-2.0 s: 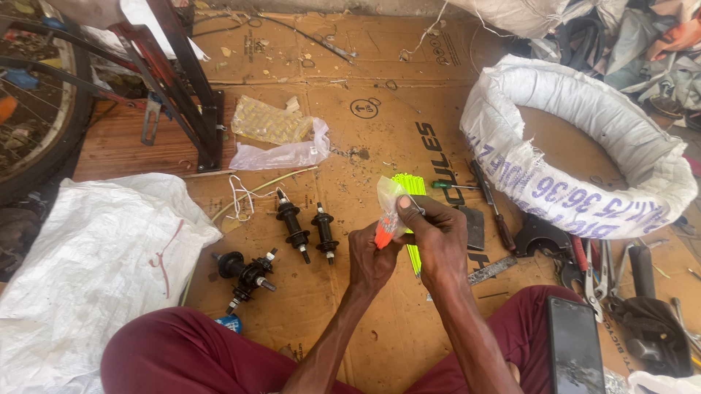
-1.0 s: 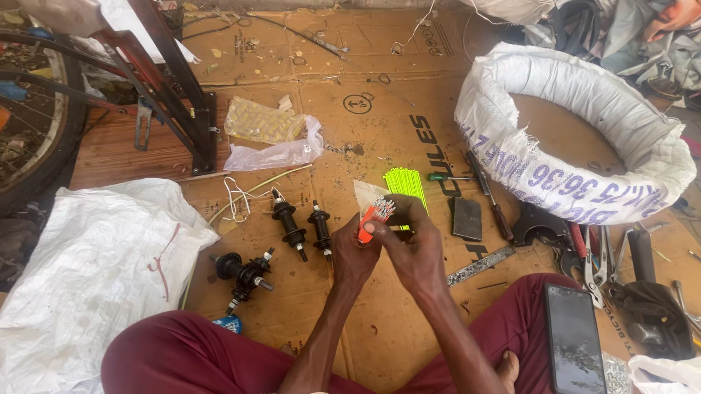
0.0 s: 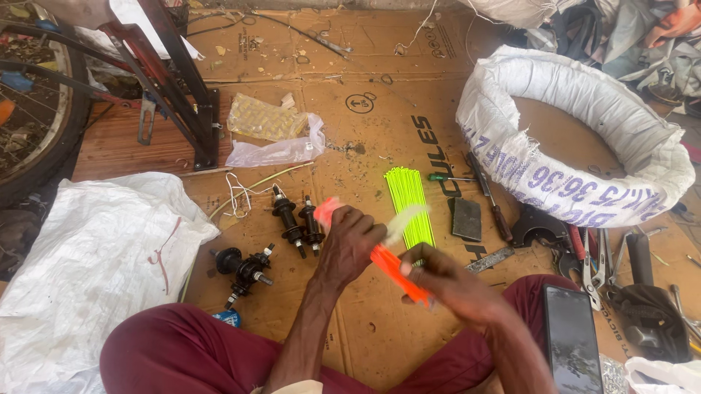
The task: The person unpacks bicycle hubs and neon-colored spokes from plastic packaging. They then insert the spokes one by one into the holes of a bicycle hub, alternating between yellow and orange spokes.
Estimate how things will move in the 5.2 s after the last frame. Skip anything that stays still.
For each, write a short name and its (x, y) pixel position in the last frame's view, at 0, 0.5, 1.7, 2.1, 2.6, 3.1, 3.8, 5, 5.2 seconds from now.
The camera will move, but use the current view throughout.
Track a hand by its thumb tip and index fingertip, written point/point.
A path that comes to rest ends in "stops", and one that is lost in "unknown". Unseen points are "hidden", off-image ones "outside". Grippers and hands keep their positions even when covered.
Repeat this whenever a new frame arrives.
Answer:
bundle of orange spokes: (375, 251) (380, 228) (385, 234) (382, 234) (390, 229) (373, 238) (382, 217) (407, 238) (403, 239)
clear plastic spoke sleeve: (383, 233) (381, 227) (401, 242) (393, 240) (399, 240) (390, 244) (395, 235) (404, 252) (398, 253)
left hand: (379, 242)/(378, 236) (325, 193)/(330, 188) (366, 197)/(366, 200) (377, 200)/(373, 202) (379, 200)/(375, 204) (351, 192)/(351, 207) (400, 217)/(391, 199) (422, 250)/(418, 233) (421, 251)/(415, 236)
right hand: (406, 265)/(402, 263) (367, 277)/(384, 284) (369, 266)/(377, 270) (364, 257)/(363, 255) (364, 257)/(364, 245) (362, 259)/(364, 244) (360, 261)/(366, 244) (417, 220)/(413, 228) (417, 213)/(412, 215)

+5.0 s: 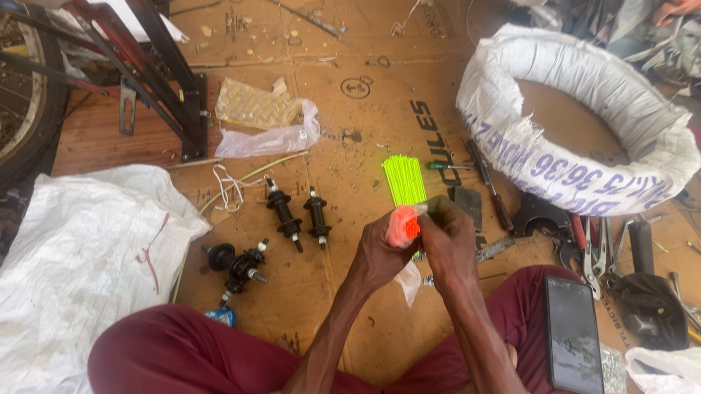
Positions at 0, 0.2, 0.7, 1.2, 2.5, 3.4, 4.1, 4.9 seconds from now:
bundle of orange spokes: (405, 229) (401, 229) (412, 225) (545, 182) (350, 212) (356, 237) stops
clear plastic spoke sleeve: (403, 245) (397, 247) (395, 265) (364, 223) (34, 138) stops
black bicycle hub: (283, 213) (283, 213) (283, 213) (283, 213) (281, 202) (280, 217) (288, 213) (255, 147)
handful of yellow spokes: hidden hidden hidden hidden hidden hidden (418, 212) (464, 213)
left hand: (421, 241)/(417, 224) (420, 242)/(414, 227) (406, 260)/(394, 255) (368, 231)/(355, 221) (302, 226)/(326, 197) (274, 195)/(272, 184) (293, 199)/(258, 202) (266, 147)/(267, 144)
right hand: (417, 212)/(413, 219) (417, 205)/(411, 206) (398, 224)/(398, 210) (517, 166)/(498, 178) (346, 247)/(366, 233) (359, 220)/(372, 213) (407, 201)/(419, 196) (437, 218)/(438, 208)

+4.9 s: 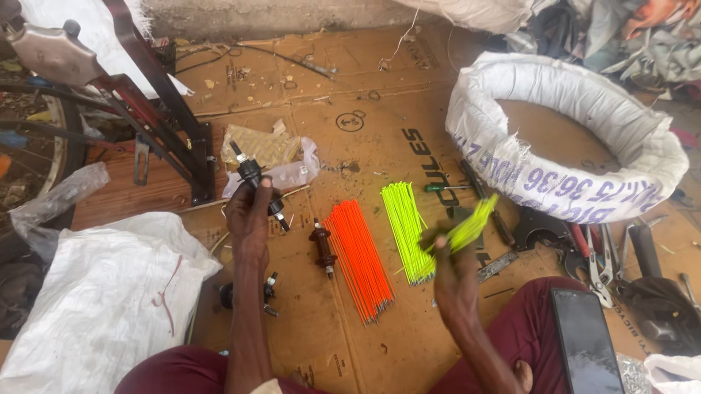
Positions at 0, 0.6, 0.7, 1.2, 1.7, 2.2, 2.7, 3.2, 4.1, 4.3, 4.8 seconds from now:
black bicycle hub: (260, 186) (339, 172) (339, 173) (369, 182) (380, 184) (387, 188) (393, 195) (374, 185) (368, 187) (369, 186) (377, 195)
handful of yellow spokes: (464, 231) (425, 271) (423, 277) (583, 150) (561, 123) (517, 151) (502, 162) (561, 161) (549, 137) (547, 136) (542, 138)
left hand: (270, 184)/(271, 181) (349, 190)/(340, 162) (348, 192)/(341, 166) (370, 197)/(372, 174) (379, 200)/(385, 178) (380, 205)/(387, 185) (387, 211)/(394, 185) (360, 197)/(371, 177) (354, 194)/(366, 174) (356, 192)/(369, 175) (363, 203)/(379, 191)
right hand: (438, 239)/(438, 228) (404, 277)/(398, 270) (409, 279)/(404, 264) (561, 142)/(577, 107) (524, 113)/(545, 109) (533, 122)/(536, 127) (473, 147)/(486, 147) (556, 125)/(539, 124) (543, 117)/(562, 104) (542, 112)/(557, 108) (544, 115)/(531, 113)

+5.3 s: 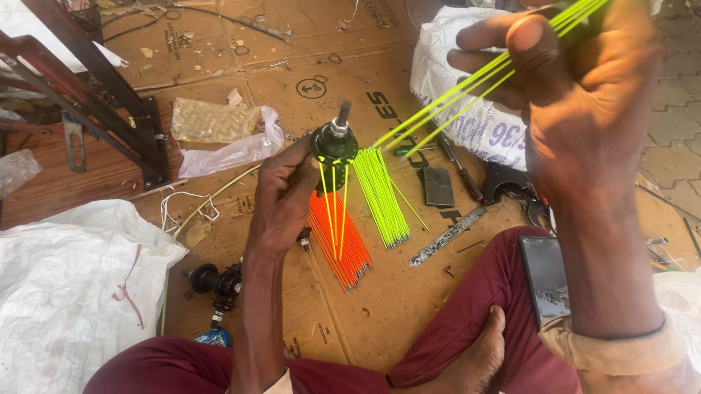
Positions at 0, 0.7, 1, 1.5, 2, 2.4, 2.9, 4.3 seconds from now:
black bicycle hub: (334, 148) (345, 151) (352, 156) (305, 132) (314, 135) (329, 135) (331, 129) (326, 122)
handful of yellow spokes: (498, 68) (484, 66) (423, 110) (619, 19) (521, 63) (486, 60) (463, 78) (459, 82)
left hand: (323, 155)/(337, 138) (330, 161)/(340, 140) (342, 163)/(350, 140) (309, 144)/(300, 124) (323, 154)/(306, 128) (335, 156)/(318, 129) (334, 152)/(317, 128) (331, 146)/(317, 119)
right hand: (510, 19)/(512, 17) (492, 25)/(502, 26) (421, 129)/(419, 111) (615, 33)/(630, 16) (534, 32)/outside (462, 49)/(495, 10) (473, 40)/(496, 18) (433, 82)/(453, 62)

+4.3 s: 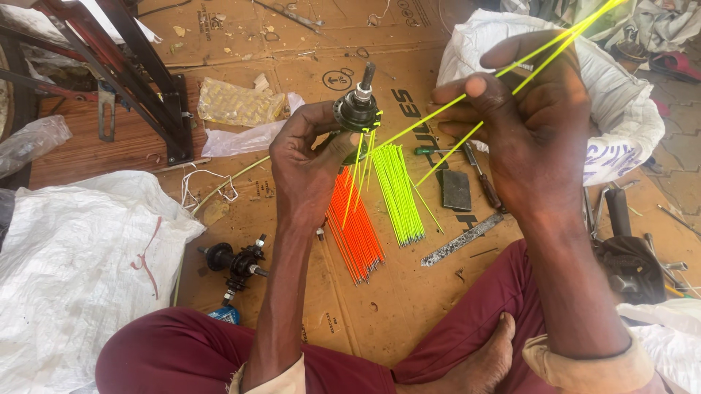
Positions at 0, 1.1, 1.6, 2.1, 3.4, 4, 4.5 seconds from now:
black bicycle hub: (356, 113) (353, 118) (358, 122) (363, 125) (362, 122) (347, 115) (356, 116)
handful of yellow spokes: (498, 82) (521, 109) (478, 114) (472, 123) (469, 108) (402, 222) (499, 90)
left hand: (359, 137)/(347, 109) (349, 138)/(341, 110) (357, 146)/(348, 120) (361, 150)/(352, 122) (360, 146)/(350, 120) (344, 138)/(336, 107) (351, 135)/(348, 108)
right hand: (472, 81)/(494, 61) (519, 103)/(530, 89) (480, 105)/(485, 98) (461, 127)/(467, 109) (447, 110)/(442, 98) (393, 221)/(390, 207) (462, 100)/(496, 74)

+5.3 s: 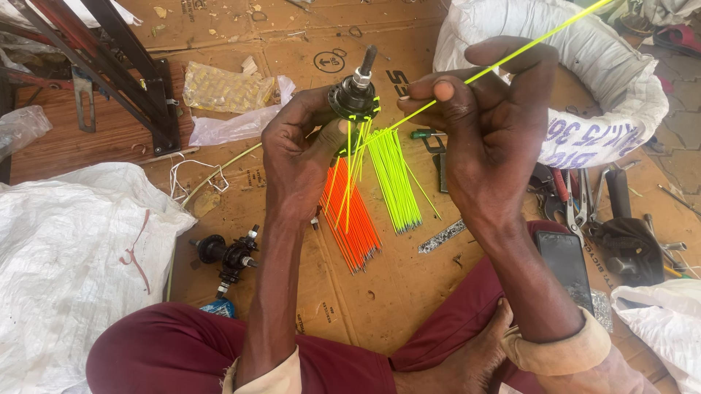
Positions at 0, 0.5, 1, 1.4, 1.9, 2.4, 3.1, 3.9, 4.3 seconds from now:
black bicycle hub: (354, 101) (350, 101) (343, 108) (351, 105) (348, 104) (355, 107) (359, 110) (361, 121) (359, 121)
handful of yellow spokes: (482, 74) (390, 113) hidden hidden hidden hidden hidden hidden hidden
handful of yellow spokes: hidden hidden (411, 188) (432, 154) (462, 161) (545, 84) (523, 84) (545, 82) (572, 69)
left hand: (351, 123)/(345, 95) (346, 124)/(341, 93) (333, 127)/(330, 91) (339, 125)/(343, 96) (335, 123)/(341, 95) (344, 126)/(349, 93) (348, 127)/(353, 100) (348, 134)/(354, 106) (345, 133)/(353, 108)
right hand: (445, 83)/(484, 55) (391, 150)/(405, 115) (399, 181)/(409, 171) (436, 171)/(436, 165) (444, 159)/(446, 149) (494, 101)/(524, 65) (489, 82)/(512, 74) (509, 84)/(522, 65) (519, 90)/(499, 94)

